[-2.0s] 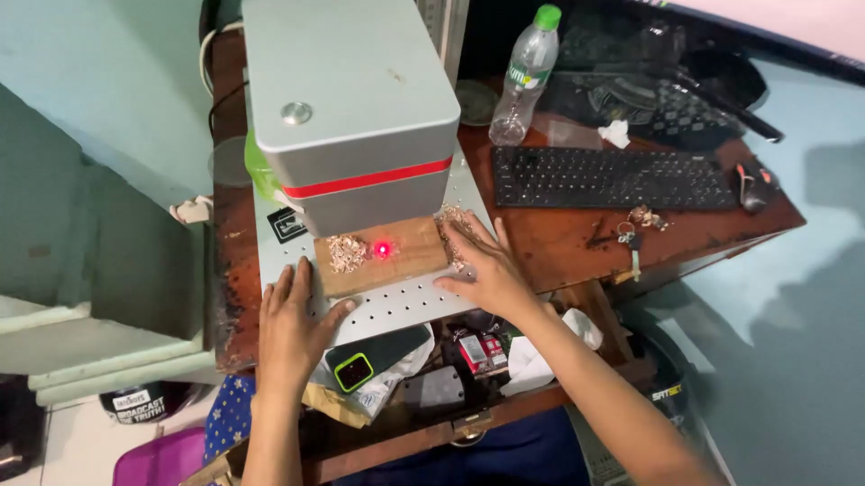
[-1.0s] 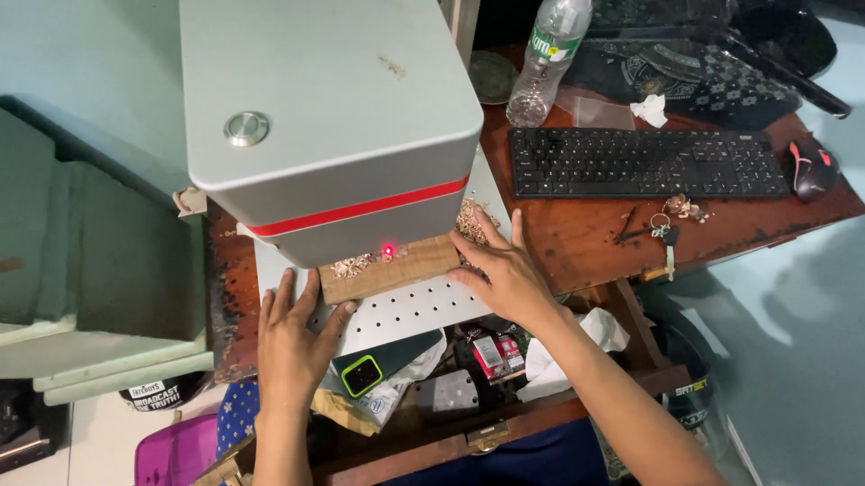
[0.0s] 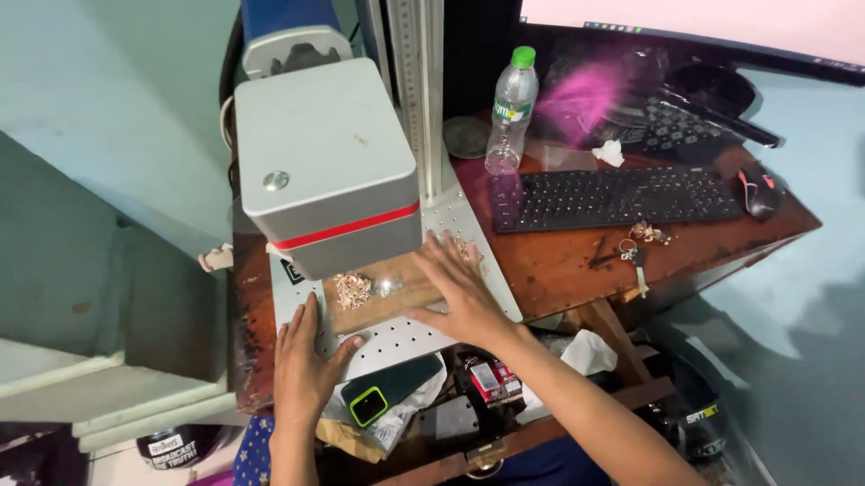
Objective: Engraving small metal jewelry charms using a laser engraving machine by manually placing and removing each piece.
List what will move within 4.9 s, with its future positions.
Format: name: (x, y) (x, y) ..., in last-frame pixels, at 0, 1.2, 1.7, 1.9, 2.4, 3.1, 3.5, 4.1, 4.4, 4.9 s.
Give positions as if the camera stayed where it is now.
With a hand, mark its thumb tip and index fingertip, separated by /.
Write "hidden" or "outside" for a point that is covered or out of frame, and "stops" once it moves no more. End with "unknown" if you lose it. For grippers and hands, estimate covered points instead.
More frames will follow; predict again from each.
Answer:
small rose-gold charm: (385, 288) (442, 256) hidden hidden hidden hidden hidden hidden hidden hidden
small rose-gold charm: hidden hidden hidden hidden (368, 294) (359, 302) (377, 305) (388, 307) (386, 294) (384, 292)
left hand: (363, 340)/(310, 293) (343, 314)/(338, 302) (344, 308)/(341, 305) (342, 300)/(340, 300) (355, 296)/(365, 305) (355, 300)/(363, 304) (374, 308)/(379, 310) (308, 294)/(323, 290) (300, 292)/(315, 286) (300, 291)/(315, 287)
right hand: (405, 315)/(411, 251) (432, 263)/(435, 256) (446, 269)/(440, 257) (446, 269)/(441, 259) (381, 300)/(370, 291) (369, 306)/(367, 298) (381, 312)/(379, 304) (393, 312)/(389, 310) (390, 301)/(388, 301) (389, 295)/(389, 294)

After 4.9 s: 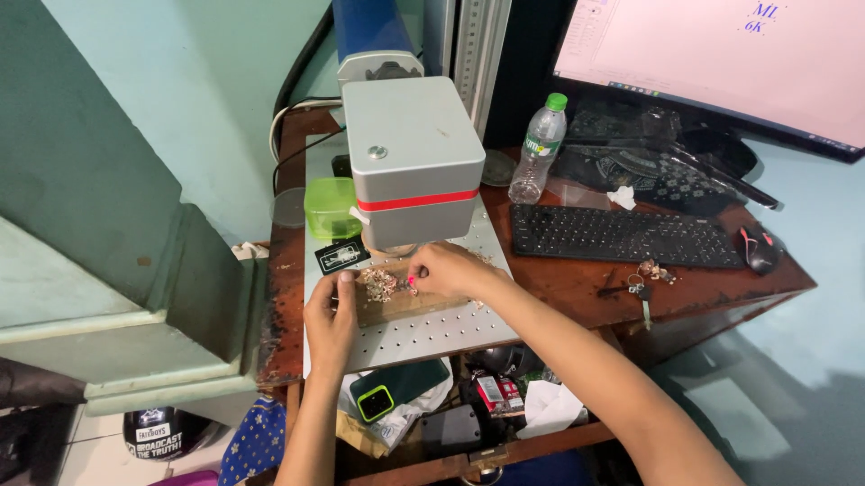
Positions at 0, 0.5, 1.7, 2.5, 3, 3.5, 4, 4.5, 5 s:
small rose-gold charm: (412, 288) (413, 286) (413, 285) (413, 285) (413, 285) (413, 285) (409, 283) (470, 262) hidden
left hand: (343, 271)/(355, 271) (339, 271)/(351, 270) (376, 324)/(349, 289) (380, 321)/(351, 288) (381, 322)/(351, 288) (377, 326)/(347, 286) (368, 299)/(365, 289) (363, 287)/(364, 286) (404, 294)/(392, 269)
right hand: (419, 289)/(417, 289) (414, 287)/(411, 284) (460, 304)/(460, 267) (458, 306)/(459, 268) (460, 307)/(460, 268) (452, 298)/(454, 257) (412, 288)/(412, 282) (477, 261)/(475, 258) (412, 294)/(406, 286)

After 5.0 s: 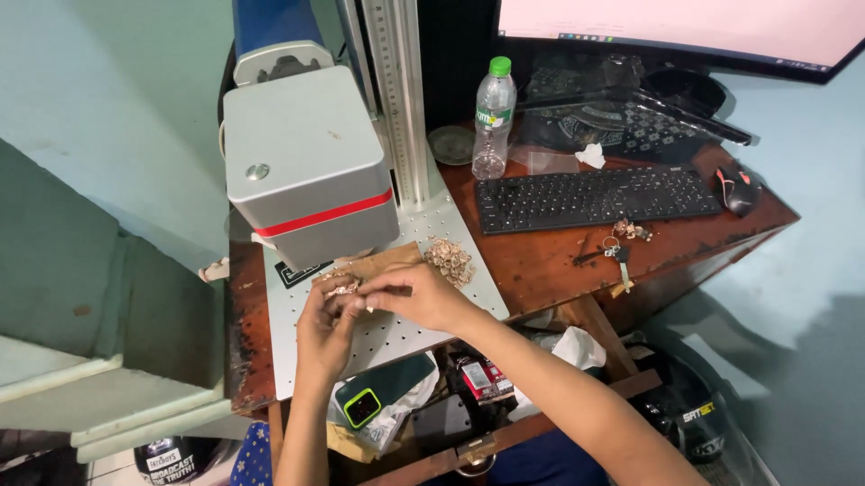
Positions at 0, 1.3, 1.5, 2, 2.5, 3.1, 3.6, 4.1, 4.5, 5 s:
small rose-gold charm: (365, 301) (376, 288) (376, 285) (375, 286) (378, 285) (378, 285) (378, 285) (378, 285) (378, 285) (397, 275)
left hand: (364, 301)/(349, 275) (314, 309)/(304, 293) (297, 308)/(298, 292) (289, 313)/(290, 299) (338, 332)/(312, 307) (341, 336)/(317, 309) (341, 334)/(319, 309) (344, 339)/(314, 309) (338, 332)/(314, 307) (352, 305)/(348, 297)
right hand: (367, 302)/(361, 294) (379, 293)/(381, 297) (377, 291)/(378, 289) (365, 290)/(371, 275) (425, 305)/(425, 253) (429, 299)/(425, 262) (430, 299)/(426, 264) (432, 299)/(436, 253) (400, 286)/(399, 254) (395, 280)/(394, 275)

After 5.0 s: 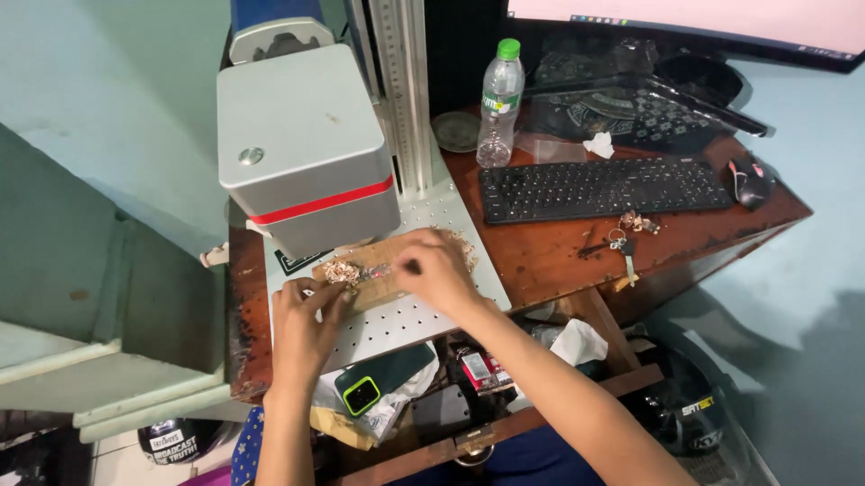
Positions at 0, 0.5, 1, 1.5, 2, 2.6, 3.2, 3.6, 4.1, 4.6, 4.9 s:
small rose-gold charm: hidden hidden hidden hidden hidden (357, 294) (354, 307) (349, 307) (360, 288) (367, 279) (366, 274)
left hand: (349, 296)/(346, 288) (351, 297)/(349, 293) (339, 304)/(339, 296) (345, 305)/(338, 289) (340, 304)/(343, 301) (361, 315)/(356, 292) (353, 313)/(353, 313) (349, 314)/(351, 315) (344, 306)/(332, 286) (326, 303)/(329, 296) (322, 303)/(326, 295)
right hand: (393, 271)/(393, 266) (395, 283)/(392, 279) (360, 306)/(356, 287) (364, 300)/(360, 296) (362, 298)/(355, 298) (361, 302)/(355, 294) (360, 313)/(354, 302) (352, 312)/(345, 307) (365, 299)/(362, 293) (369, 279)/(371, 283) (370, 278)/(375, 283)

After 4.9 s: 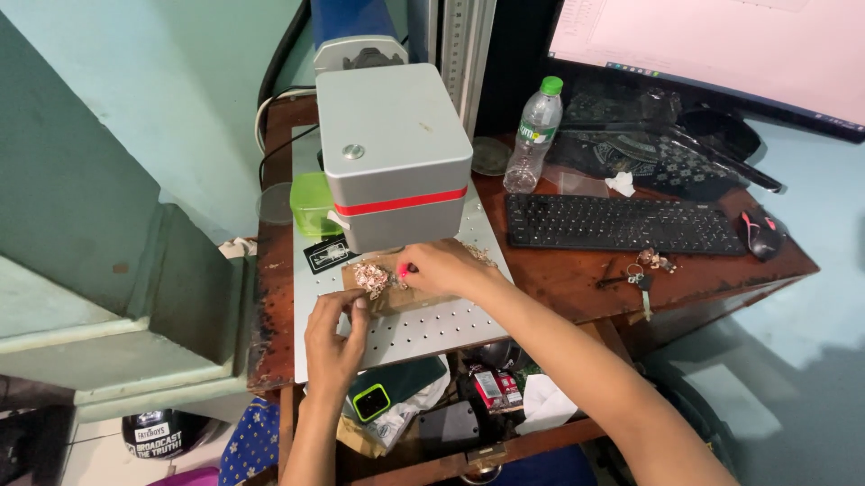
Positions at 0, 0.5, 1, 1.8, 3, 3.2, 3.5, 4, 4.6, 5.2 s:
left hand: (360, 302)/(365, 294) (354, 299)/(359, 292) (340, 296)/(344, 291) (341, 298)/(345, 292) (378, 324)/(342, 288) (379, 324)/(343, 290) (381, 325)/(345, 289) (380, 325)/(345, 291) (377, 325)/(344, 295) (372, 327)/(342, 302)
right hand: (405, 283)/(408, 288) (404, 279)/(401, 280) (406, 273)/(402, 266) (399, 281)/(400, 279) (464, 298)/(459, 272) stops

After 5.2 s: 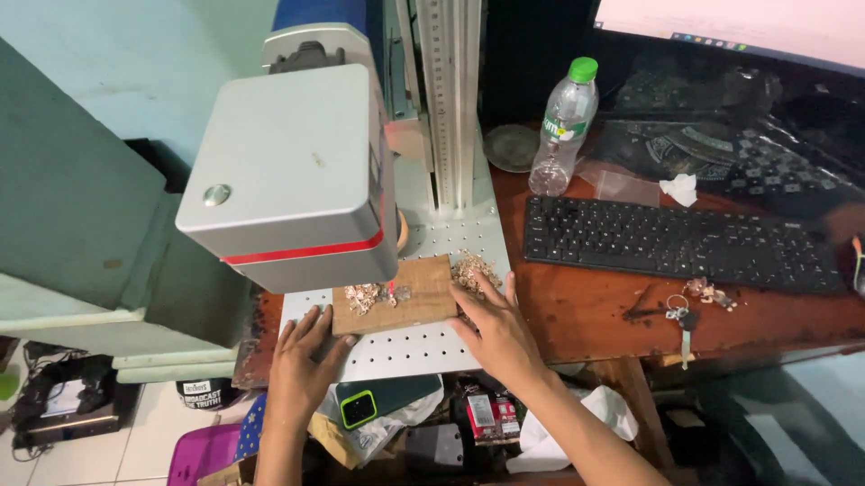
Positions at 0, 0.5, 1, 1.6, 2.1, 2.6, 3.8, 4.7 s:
small rose-gold charm: (392, 296) (392, 296) (392, 296) (392, 296) (392, 296) (392, 296) outside outside
left hand: (349, 342)/(326, 309) (347, 343)/(324, 309) (349, 343)/(325, 309) (349, 342)/(325, 308) (350, 341)/(322, 305) (349, 343)/(325, 307) outside outside
right hand: (448, 324)/(451, 286) (447, 324)/(451, 286) (446, 324)/(450, 284) (446, 324)/(450, 284) (447, 326)/(453, 280) (430, 319)/(435, 288) outside/(400, 482) outside/(389, 475)

